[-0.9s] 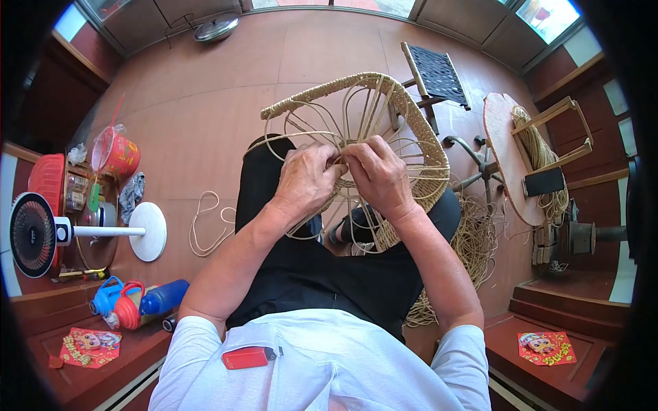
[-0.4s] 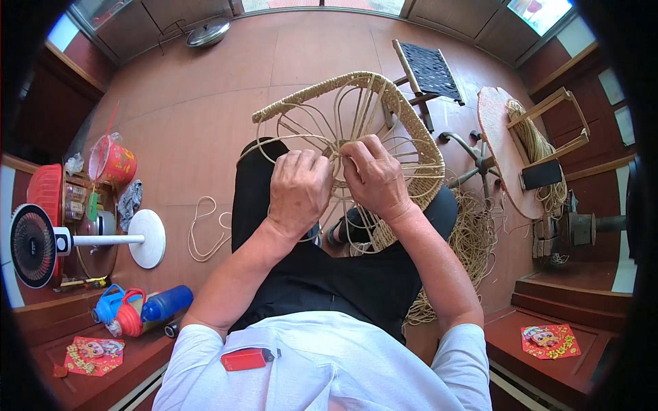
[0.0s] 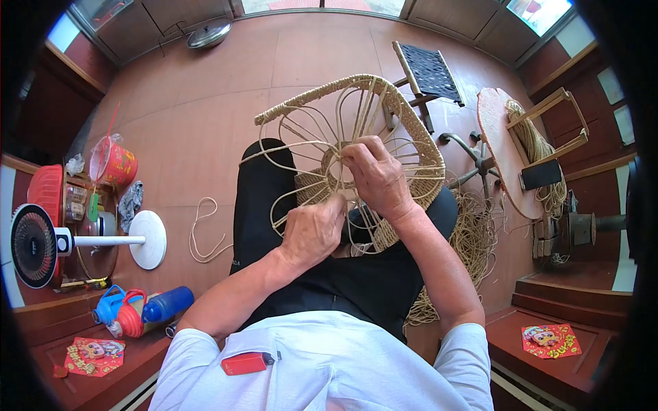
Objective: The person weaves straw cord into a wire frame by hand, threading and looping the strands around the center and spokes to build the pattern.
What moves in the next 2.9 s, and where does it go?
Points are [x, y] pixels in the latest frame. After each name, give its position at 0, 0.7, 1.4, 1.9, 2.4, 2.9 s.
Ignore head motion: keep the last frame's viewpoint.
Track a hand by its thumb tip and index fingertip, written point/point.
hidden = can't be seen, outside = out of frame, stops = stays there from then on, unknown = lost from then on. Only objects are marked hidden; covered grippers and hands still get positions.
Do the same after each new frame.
wicker frame with wire flower spokes: [350, 156] [348, 159] [349, 159] [354, 156] [360, 156] [368, 152]
long straw cord strand: [338, 180] [340, 183] [337, 177] [249, 176] [220, 180] [223, 183]
left hand: [342, 207]/[338, 208] [342, 212]/[336, 216] [335, 201]/[332, 204] [152, 205]/[148, 212] [72, 230]/[66, 237] [62, 235]/[64, 240]
right hand: [350, 159]/[349, 152] [352, 163]/[340, 153] [348, 165]/[345, 158] [345, 153]/[353, 147] [344, 150]/[352, 144] [360, 137]/[369, 132]

